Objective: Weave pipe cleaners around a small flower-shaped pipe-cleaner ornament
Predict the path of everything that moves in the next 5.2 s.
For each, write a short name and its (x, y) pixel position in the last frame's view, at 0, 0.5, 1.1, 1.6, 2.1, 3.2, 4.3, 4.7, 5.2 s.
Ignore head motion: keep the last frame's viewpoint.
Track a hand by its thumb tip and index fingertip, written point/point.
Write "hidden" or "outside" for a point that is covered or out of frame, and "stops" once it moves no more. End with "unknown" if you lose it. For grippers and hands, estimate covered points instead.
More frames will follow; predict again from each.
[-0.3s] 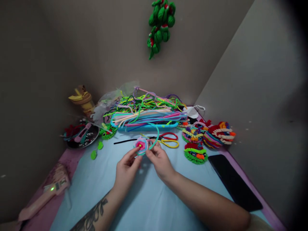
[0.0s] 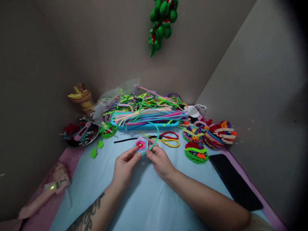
pink and lavender pipe-cleaner flower ornament: (141, 145) (139, 144) (144, 149) (140, 144) (141, 145) (141, 147) (127, 137) (130, 138) (132, 139)
teal pipe cleaner: (157, 139) (156, 138) (156, 148) (155, 149) (152, 155) (155, 148) (123, 165) (125, 166) (127, 165)
left hand: (141, 154)/(139, 147) (139, 152)/(137, 146) (139, 156)/(140, 149) (137, 152)/(137, 144) (139, 153)/(138, 146) (140, 159)/(143, 153) (126, 145)/(122, 139) (129, 145)/(126, 140) (130, 146)/(128, 141)
right hand: (146, 150)/(142, 151) (149, 146)/(148, 149) (162, 137)/(156, 136) (161, 142)/(158, 141) (146, 152)/(146, 151) (141, 163)/(141, 153) (136, 168)/(134, 169) (140, 167)/(139, 168) (140, 169)/(138, 172)

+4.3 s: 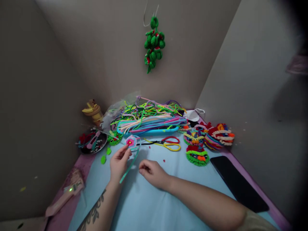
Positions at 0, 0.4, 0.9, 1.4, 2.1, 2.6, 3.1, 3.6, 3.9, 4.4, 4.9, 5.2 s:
pink and lavender pipe-cleaner flower ornament: (131, 142) (135, 144) (136, 144) (139, 146) (143, 149) stops
teal pipe cleaner: (129, 167) (131, 169) (133, 168) (135, 170) (138, 173) (139, 172) stops
left hand: (131, 150)/(128, 145) (134, 150)/(132, 146) (134, 151)/(133, 146) (137, 152)/(136, 148) (142, 156)/(141, 151) (142, 156)/(141, 152) (142, 156)/(141, 152) (142, 156)/(141, 152) (144, 156)/(142, 154) (143, 155)/(141, 153) stops
right hand: (141, 171)/(139, 171) (144, 169)/(143, 171) (144, 172)/(143, 174) (145, 170)/(144, 172) (149, 157)/(150, 158) stops

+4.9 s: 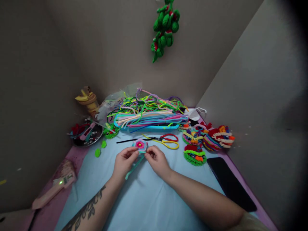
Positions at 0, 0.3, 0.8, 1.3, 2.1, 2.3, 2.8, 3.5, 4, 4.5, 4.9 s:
teal pipe cleaner: (135, 166) (135, 166) (135, 166) (135, 166) (134, 168) (133, 167) (135, 166) (136, 170) (141, 169) (155, 171) (155, 172)
left hand: (139, 152)/(138, 149) (139, 152)/(137, 149) (139, 152)/(137, 149) (138, 152)/(137, 149) (140, 153)/(137, 150) (140, 152)/(137, 149) (138, 152)/(136, 149) (143, 155)/(135, 144) (139, 155)/(133, 141) (140, 154)/(138, 142) (139, 153)/(137, 142)
right hand: (146, 154)/(147, 155) (146, 154)/(146, 156) (146, 154)/(146, 156) (147, 154)/(147, 156) (147, 153)/(146, 155) (147, 154)/(146, 155) (147, 154)/(148, 155) (145, 153)/(149, 149) stops

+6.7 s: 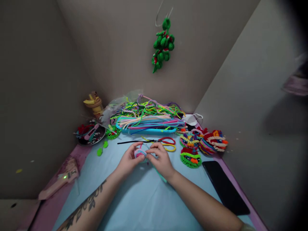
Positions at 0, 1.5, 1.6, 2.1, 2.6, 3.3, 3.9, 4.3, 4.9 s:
pink and lavender pipe-cleaner flower ornament: (141, 153) (146, 142) (147, 143) (150, 145) (151, 146) (154, 148) (157, 145) (154, 146) (154, 149)
teal pipe cleaner: (159, 173) (161, 165) (163, 166) (163, 148) (165, 146) (163, 142) (166, 140) (161, 140) (163, 150)
left hand: (145, 156)/(143, 144) (148, 151)/(148, 145) (148, 151)/(148, 146) (150, 152)/(151, 149) (151, 154)/(152, 150) (152, 155)/(153, 153) (149, 151)/(145, 140) (153, 155)/(153, 149) (151, 156)/(151, 152)
right hand: (147, 154)/(146, 153) (154, 154)/(155, 150) (152, 157)/(152, 153) (164, 147)/(164, 149) (156, 151)/(155, 150) (162, 149)/(162, 148) (165, 147)/(163, 149) (159, 149)/(159, 154) (164, 149)/(161, 144)

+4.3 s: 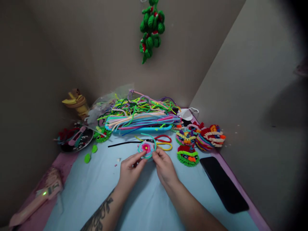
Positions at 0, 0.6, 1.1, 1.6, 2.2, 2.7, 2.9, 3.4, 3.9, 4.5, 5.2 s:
pink and lavender pipe-cleaner flower ornament: (147, 148) (147, 152) (138, 146) (141, 146) (146, 150) (147, 148) (151, 145) (147, 147) (158, 150) (153, 152) (146, 152)
teal pipe cleaner: (154, 142) (158, 152) (155, 154) (156, 157) (153, 158) (151, 155) (154, 154) (152, 155) (149, 160) (153, 164) (149, 169)
left hand: (146, 160)/(146, 152) (144, 161)/(144, 156) (140, 154)/(138, 149) (140, 155)/(140, 151) (144, 157)/(143, 152) (143, 159)/(144, 145) (143, 159)/(140, 151) (144, 160)/(145, 160) (141, 164)/(140, 169) (147, 157)/(143, 145) (143, 157)/(144, 154)
right hand: (153, 152)/(153, 157) (159, 150)/(155, 145) (163, 150)/(159, 148) (161, 151)/(162, 150) (152, 154)/(156, 151) (148, 158)/(152, 149) (152, 156)/(158, 147) (152, 155)/(157, 148) (163, 147)/(168, 143) (163, 147)/(167, 146) (153, 154)/(154, 150)

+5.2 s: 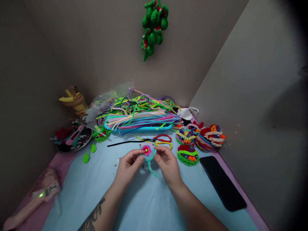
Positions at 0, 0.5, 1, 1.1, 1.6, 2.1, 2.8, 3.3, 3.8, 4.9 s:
pink and lavender pipe-cleaner flower ornament: (147, 151) (146, 153) (150, 149) (146, 150) (144, 151) (147, 151) (147, 153) (148, 153) (152, 146) (142, 150)
teal pipe cleaner: (151, 169) (158, 176) (165, 160) (164, 163) (163, 149) (159, 142) (164, 145) (164, 144) (166, 141) (154, 151)
left hand: (145, 156)/(145, 153) (145, 159)/(143, 157) (147, 161)/(146, 148) (148, 161)/(149, 152) (146, 160)/(147, 156) (147, 160)/(143, 145) (146, 159)/(146, 151) (149, 163)/(149, 157) (147, 163)/(150, 152) (143, 158)/(144, 153)
right hand: (154, 154)/(155, 149) (153, 156)/(153, 153) (153, 155)/(154, 156) (151, 156)/(151, 155) (153, 155)/(154, 155) (152, 154)/(150, 154) (154, 156)/(155, 155) (157, 151)/(157, 151) (159, 148)/(157, 147) (161, 150)/(157, 149)

